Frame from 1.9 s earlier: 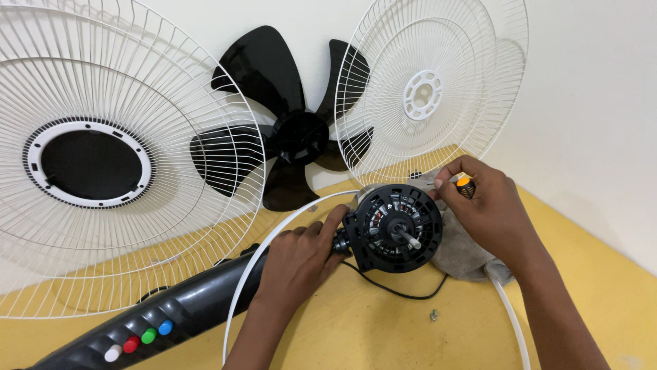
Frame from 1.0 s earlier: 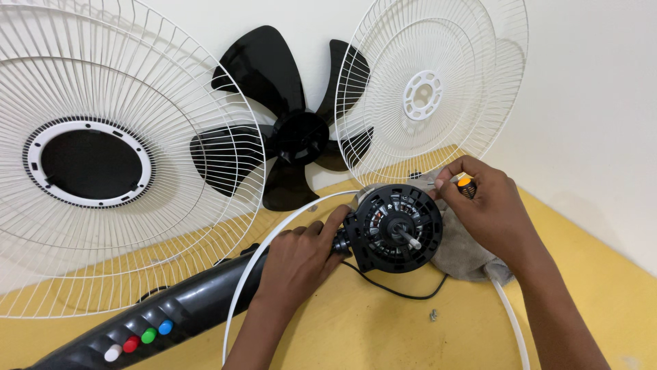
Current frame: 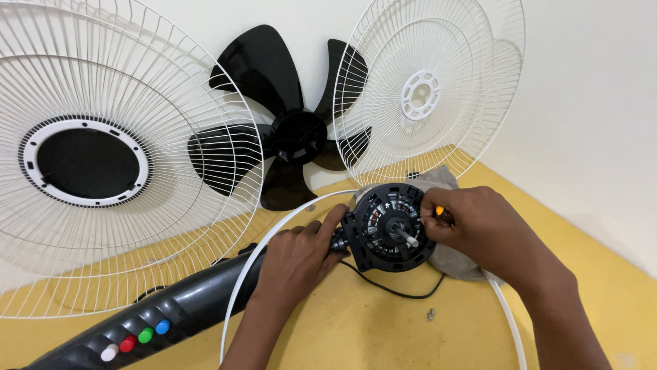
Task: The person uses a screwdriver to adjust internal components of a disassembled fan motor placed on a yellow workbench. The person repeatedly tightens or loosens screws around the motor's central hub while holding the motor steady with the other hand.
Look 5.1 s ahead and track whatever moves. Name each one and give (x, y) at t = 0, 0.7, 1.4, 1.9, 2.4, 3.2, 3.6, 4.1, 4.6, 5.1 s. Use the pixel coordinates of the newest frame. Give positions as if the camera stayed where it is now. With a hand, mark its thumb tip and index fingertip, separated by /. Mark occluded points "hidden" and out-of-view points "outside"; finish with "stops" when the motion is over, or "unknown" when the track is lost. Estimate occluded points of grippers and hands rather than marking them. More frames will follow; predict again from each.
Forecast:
orange and black screwdriver: (443, 214) (446, 213) (470, 192) (453, 198) (445, 199) (450, 200) (445, 201) (434, 203) (427, 200) (427, 198)
right hand: (420, 222)/(427, 219) (414, 223)/(417, 216) (457, 191)/(440, 156) (455, 203)/(446, 182) (445, 204)/(437, 183) (450, 205)/(443, 184) (445, 208)/(439, 186) (404, 216)/(409, 186) (414, 209)/(413, 173) (410, 213)/(436, 190)

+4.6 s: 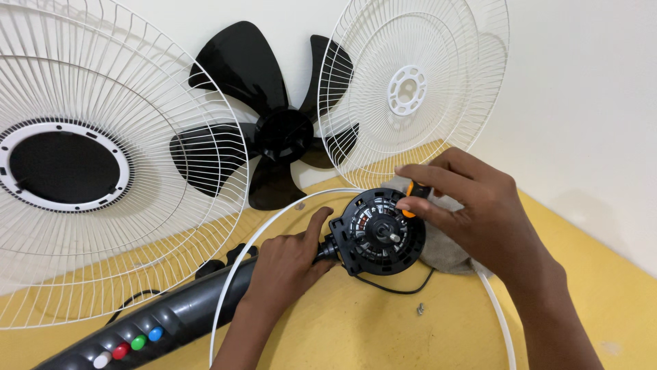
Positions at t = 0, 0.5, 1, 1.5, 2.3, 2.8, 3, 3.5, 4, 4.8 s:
left hand: (337, 267)/(324, 207) (336, 270)/(322, 209) (338, 269)/(324, 212) (338, 267)/(317, 240) (341, 271)/(305, 257) (343, 273)/(306, 261) (343, 271)/(308, 260) (344, 272)/(307, 262) (343, 272)/(309, 253) (344, 275)/(304, 262)
right hand: (402, 208)/(400, 171) (399, 212)/(424, 188) (407, 206)/(401, 176) (392, 198)/(396, 163) (397, 204)/(427, 185) (409, 194)/(407, 162) (401, 199)/(431, 183) (406, 194)/(392, 153) (389, 202)/(394, 171) (394, 215)/(401, 199)

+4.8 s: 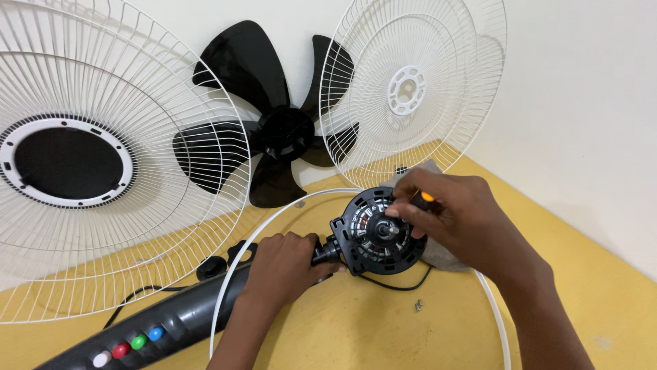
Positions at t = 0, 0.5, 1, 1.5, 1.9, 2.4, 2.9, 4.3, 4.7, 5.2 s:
orange and black screwdriver: (422, 200) (409, 196) (412, 193) (430, 198) (419, 198) (426, 196) (408, 190) (411, 183) (400, 182) (405, 178)
black fan motor with stand column: (382, 231) (380, 232) (377, 230) (379, 232) (379, 233) (377, 232) (374, 227) (369, 220) stops
right hand: (394, 213)/(401, 197) (395, 204)/(411, 192) (399, 193)/(399, 191) (400, 203)/(420, 194) (393, 193)/(399, 182) (402, 194)/(439, 186) (389, 189)/(399, 190) (391, 188)/(419, 172) (405, 183)/(385, 140) (390, 178)/(408, 161)

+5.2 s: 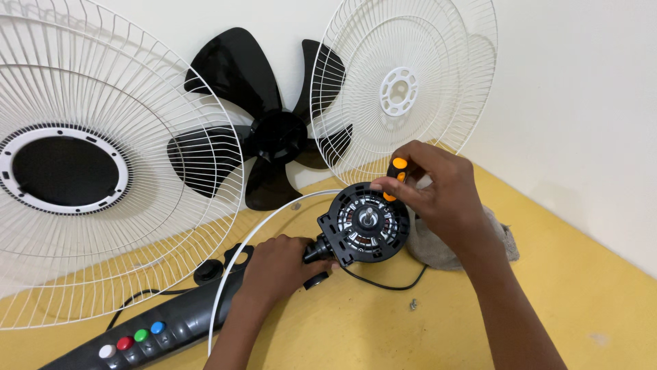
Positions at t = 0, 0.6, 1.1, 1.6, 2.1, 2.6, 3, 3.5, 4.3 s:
orange and black screwdriver: (395, 179) (393, 179) (389, 182) (395, 180) (387, 183) (392, 179) (382, 182) (393, 177) (392, 179)
right hand: (380, 179)/(398, 162) (393, 179)/(377, 135) (377, 189)/(383, 158) (378, 182)/(383, 150) (383, 184)/(385, 161) (377, 189)/(387, 153) (384, 184)/(382, 156) (380, 176)/(403, 160) (381, 184)/(407, 165)

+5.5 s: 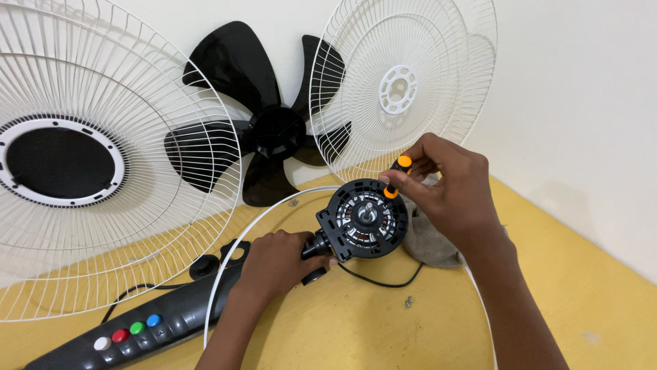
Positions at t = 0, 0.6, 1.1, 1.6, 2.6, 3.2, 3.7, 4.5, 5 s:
orange and black screwdriver: (397, 177) (398, 174) (387, 179) (392, 175) (382, 179) (387, 175) (389, 173) (420, 211) (430, 194)
black fan motor with stand column: (364, 219) (363, 219) (364, 218) (366, 217) (366, 219) (367, 218) (365, 216) (372, 240) (371, 230)
right hand: (382, 176)/(408, 165) (382, 174)/(388, 139) (387, 179)/(381, 152) (391, 176)/(394, 154) (385, 184)/(380, 153) (388, 176)/(387, 148) (386, 175)/(390, 147) (396, 231)/(386, 209) (422, 177)/(412, 193)

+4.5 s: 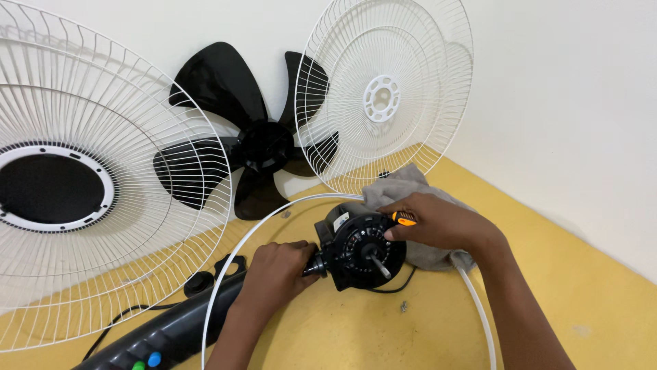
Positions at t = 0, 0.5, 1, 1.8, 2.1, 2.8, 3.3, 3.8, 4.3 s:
orange and black screwdriver: (404, 219) (414, 202) (402, 277) stops
black fan motor with stand column: (363, 249) (363, 239) (350, 220) (352, 219) (355, 236) (347, 237) (345, 235) (357, 232) (360, 239)
small metal screw: (403, 306) (403, 306) (403, 306) (382, 173) (350, 196) hidden hidden hidden hidden
left hand: (318, 277)/(304, 261) (322, 278)/(306, 262) (318, 262)/(301, 230) (321, 259)/(301, 234) (322, 270)/(305, 226) (323, 271)/(314, 222) stops
right hand: (386, 239)/(376, 217) (409, 184)/(400, 200) (416, 280)/(428, 273) (392, 179)/(383, 173) (354, 191)/(350, 186) (344, 242)/(342, 243) (340, 235)/(341, 215) (407, 191)/(411, 187) (407, 260)/(408, 256)

